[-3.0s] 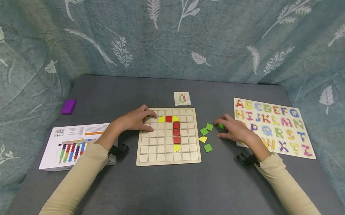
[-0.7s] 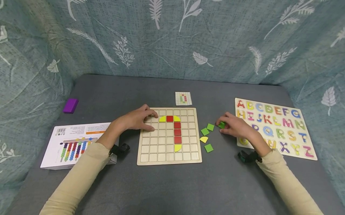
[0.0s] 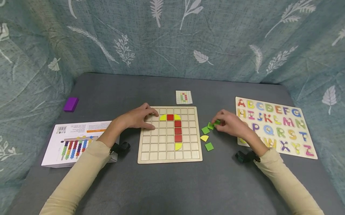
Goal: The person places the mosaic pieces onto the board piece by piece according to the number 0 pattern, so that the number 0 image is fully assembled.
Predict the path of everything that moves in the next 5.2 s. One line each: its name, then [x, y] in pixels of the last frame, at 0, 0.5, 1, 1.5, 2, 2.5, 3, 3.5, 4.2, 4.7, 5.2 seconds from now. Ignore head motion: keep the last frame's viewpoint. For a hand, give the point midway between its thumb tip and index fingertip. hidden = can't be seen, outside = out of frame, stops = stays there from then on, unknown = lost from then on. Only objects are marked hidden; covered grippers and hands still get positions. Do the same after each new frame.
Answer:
green square tile: [217, 122] [185, 139] [174, 148] [172, 147] stops
right hand: [205, 125] [175, 142] [164, 150] [162, 150] [161, 149] [161, 150] [177, 144] [195, 138] stops

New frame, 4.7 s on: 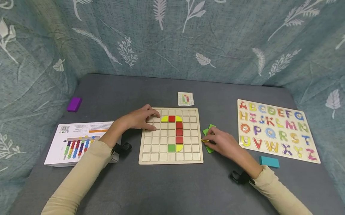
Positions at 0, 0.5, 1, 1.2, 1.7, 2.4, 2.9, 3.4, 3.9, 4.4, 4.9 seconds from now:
yellow quarter-circle tile: [205, 140] [206, 140] [206, 140] [206, 140] [208, 139] [212, 135] [211, 135] [195, 131] [171, 132] [160, 146] [162, 146]
right hand: [196, 142] [195, 140] [194, 142] [194, 141] [196, 141] [202, 137] [201, 137] [185, 133] [164, 140] [156, 153] [156, 151]

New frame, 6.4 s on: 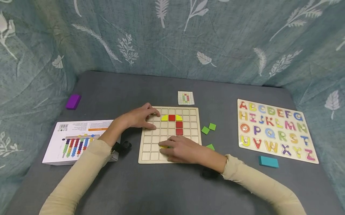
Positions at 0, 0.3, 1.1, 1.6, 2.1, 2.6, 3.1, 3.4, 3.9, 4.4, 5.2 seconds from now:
right hand: [158, 153] [157, 156] [198, 142] [198, 147] stops

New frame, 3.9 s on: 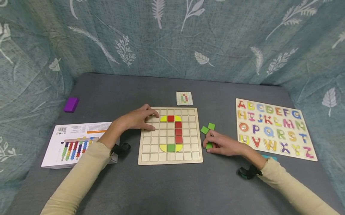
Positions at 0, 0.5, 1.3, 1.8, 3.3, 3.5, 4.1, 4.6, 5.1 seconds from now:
green square tile: [209, 146] [209, 146] [208, 146] [203, 138] [162, 124] stops
right hand: [198, 148] [198, 149] [197, 148] [191, 141] [153, 128] [154, 129] [172, 132] [204, 129] [203, 127]

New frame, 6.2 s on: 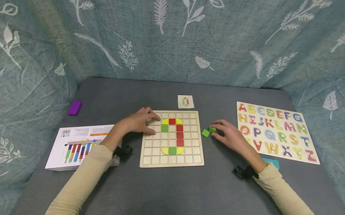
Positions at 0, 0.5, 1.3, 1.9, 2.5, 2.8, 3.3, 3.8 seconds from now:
green square tile: [212, 130] [212, 129] [212, 129] [212, 128] [212, 129] [212, 128] [212, 128] [193, 127]
right hand: [202, 130] [203, 132] [203, 132] [203, 132] [203, 131] [202, 131] [201, 128] [184, 128]

